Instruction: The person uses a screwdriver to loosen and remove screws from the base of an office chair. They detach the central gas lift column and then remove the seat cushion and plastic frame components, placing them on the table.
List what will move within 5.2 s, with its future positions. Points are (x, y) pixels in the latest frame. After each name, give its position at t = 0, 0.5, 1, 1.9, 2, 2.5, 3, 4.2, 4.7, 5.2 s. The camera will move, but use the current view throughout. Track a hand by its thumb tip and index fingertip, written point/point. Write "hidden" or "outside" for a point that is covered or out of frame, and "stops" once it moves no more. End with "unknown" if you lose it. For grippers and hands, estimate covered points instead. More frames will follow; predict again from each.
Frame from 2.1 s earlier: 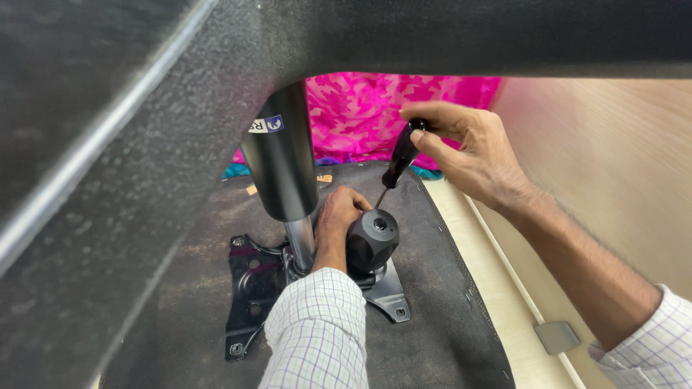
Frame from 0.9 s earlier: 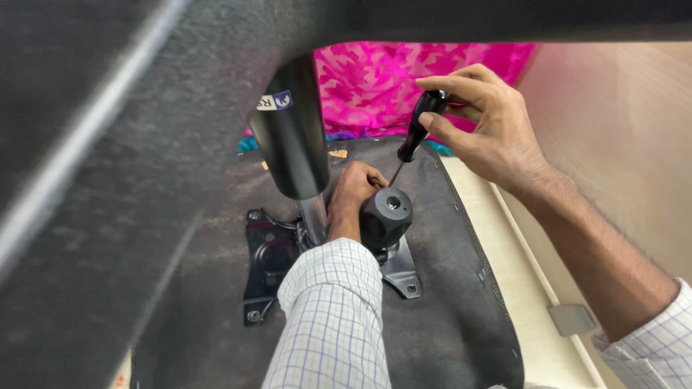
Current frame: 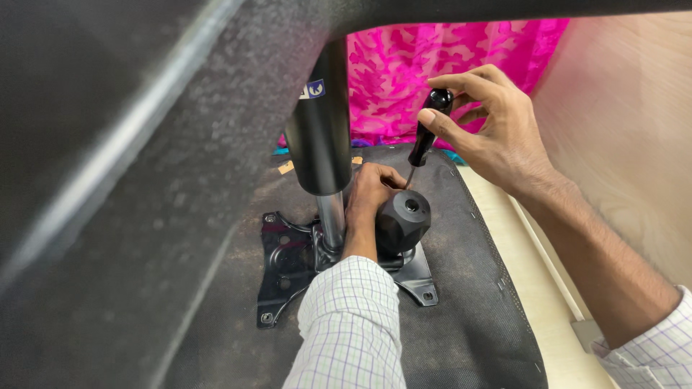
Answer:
black-handled screwdriver: (423, 146) (424, 148) (438, 148) (434, 150) stops
right hand: (428, 117)/(434, 86) (432, 116)/(442, 91) (455, 106)/(459, 88) (445, 112)/(450, 95) (446, 108)/(446, 87) (446, 112)/(452, 83) (452, 106)/(457, 81) (449, 110)/(449, 87) (452, 109)/(460, 100) (447, 109)/(450, 96)

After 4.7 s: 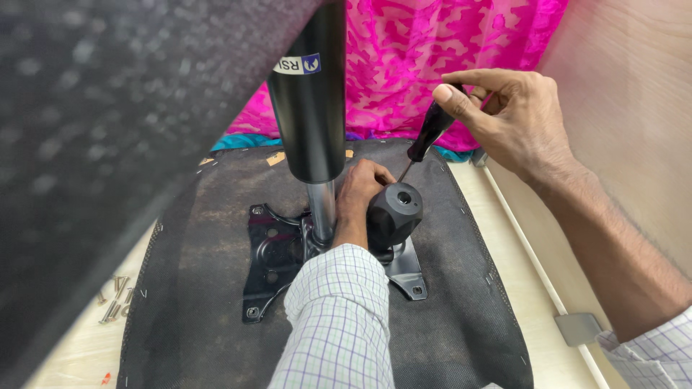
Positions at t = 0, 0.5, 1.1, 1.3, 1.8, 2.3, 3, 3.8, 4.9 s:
black-handled screwdriver: (425, 140) (421, 140) (429, 137) (431, 139) (433, 138) (438, 140) (422, 135) (416, 138) (462, 286)
right hand: (445, 98)/(454, 88) (440, 98)/(444, 83) (451, 91)/(450, 77) (449, 92)/(458, 83) (452, 114)/(444, 89) (441, 96)/(447, 62) (428, 111)/(426, 79) (427, 139)/(414, 109) (430, 223)/(440, 205)

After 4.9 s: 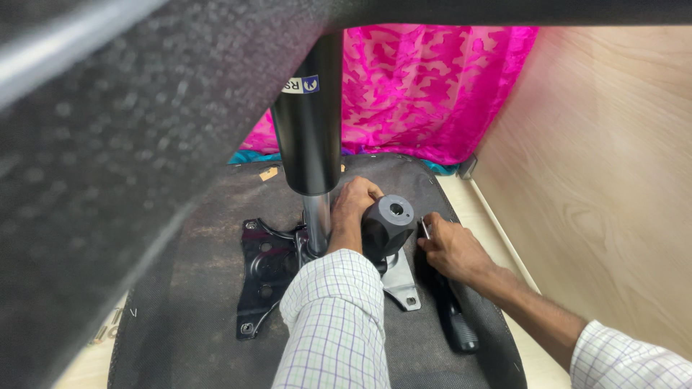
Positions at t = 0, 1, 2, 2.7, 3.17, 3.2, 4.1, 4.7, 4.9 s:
black-handled screwdriver: (450, 303) (480, 266) outside outside outside outside outside outside outside
silver screw: hidden (377, 179) (410, 349) outside outside outside (73, 340) stops
left hand: (385, 204)/(384, 196) (380, 181)/(379, 181) (395, 344)/(406, 336) outside outside outside (78, 349)/(70, 347) (87, 353)/(48, 311) outside/(91, 277)
right hand: (418, 241)/(427, 224) (425, 223)/(432, 220) (455, 320)/(445, 335) (290, 381)/outside outside outside (135, 360)/(147, 381) (273, 323)/(264, 334) (358, 310)/(340, 316)

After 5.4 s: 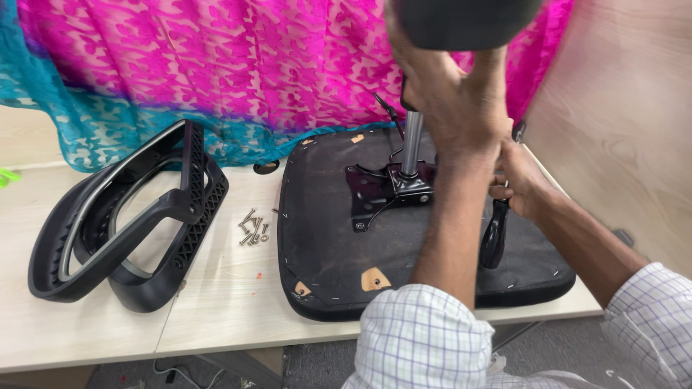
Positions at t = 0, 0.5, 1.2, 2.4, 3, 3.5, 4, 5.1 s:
black-handled screwdriver: (497, 218) (495, 203) (499, 204) (370, 241) (297, 240) (151, 234) outside (61, 226)
chair base with gas lift column and tilt mechanism: (413, 92) (413, 92) (413, 73) (210, 73) (97, 42) outside outside outside
left hand: (504, 40)/(410, 4) (476, 32)/(369, 9) (440, 71)/(420, 65) (233, 77)/(218, 75) (127, 54)/(113, 54) outside outside outside
right hand: (503, 125)/(478, 153) (452, 144)/(472, 137) (442, 170)/(473, 134) (303, 201)/(340, 155) (226, 198)/(271, 147) (103, 183)/(157, 134) outside/(14, 163) (18, 254)/(80, 223)

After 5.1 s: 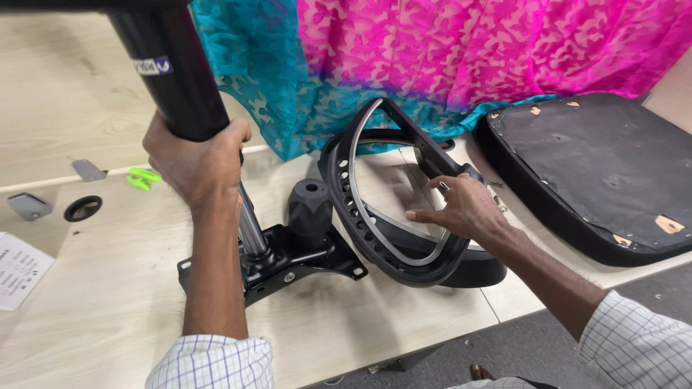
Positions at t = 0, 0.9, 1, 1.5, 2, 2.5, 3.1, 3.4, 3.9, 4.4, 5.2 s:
black-handled screwdriver: (446, 189) (487, 189) (539, 262) (603, 272) (681, 272) outside outside outside hidden hidden outside
chair base with gas lift column and tilt mechanism: (192, 117) (215, 141) (211, 140) (195, 153) (388, 158) stops
black seat cushion: (592, 168) (592, 168) (592, 168) (592, 168) (592, 168) (590, 176) (603, 185) (594, 195) (622, 198) (642, 172) (633, 182)
left hand: (243, 123)/(212, 116) (254, 146)/(214, 132) (251, 144)/(205, 130) (231, 157)/(172, 165) (533, 134)/(517, 125) (569, 192)/(531, 166) (558, 160)/(509, 135) (567, 169)/(510, 146) (589, 159)/(538, 188) (620, 151)/(599, 186) (588, 209)/(604, 242)
right hand: (409, 221)/(432, 188) (446, 213)/(470, 188) (452, 211)/(475, 187) (518, 207)/(534, 194) (589, 233)/(606, 186) (633, 252)/(616, 205) outside outside outside outside outside

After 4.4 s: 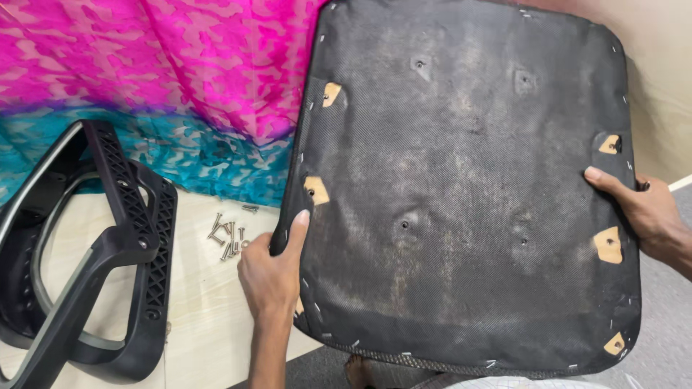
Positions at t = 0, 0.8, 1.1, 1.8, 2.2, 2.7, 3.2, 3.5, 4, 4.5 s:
black-handled screwdriver: hidden (617, 209) (572, 132) (321, 152) (275, 204) (297, 264) (274, 351) outside (422, 381) (522, 350)
black seat cushion: (465, 184) (441, 204) (428, 181) (440, 176) (440, 176) (440, 176) (440, 176) (440, 176) (444, 170) (486, 157)
black plastic loop armrest: (59, 254) (59, 254) (59, 254) (59, 254) (6, 264) outside outside hidden hidden outside
left hand: (303, 215)/(291, 257) (306, 273)/(323, 313) (313, 256)/(330, 284) (184, 216)/(109, 222) (149, 209)/(130, 211) (118, 214)/(106, 221) outside outside outside outside
right hand: (590, 179)/(596, 194) (528, 151)/(546, 158) (521, 86)/(527, 98) (408, 54)/(346, 86) (331, 123)/(288, 149) (338, 158)/(300, 195) (278, 211)/(250, 275) (350, 274)/(324, 323) (432, 280)/(422, 298) (566, 267)/(545, 286)

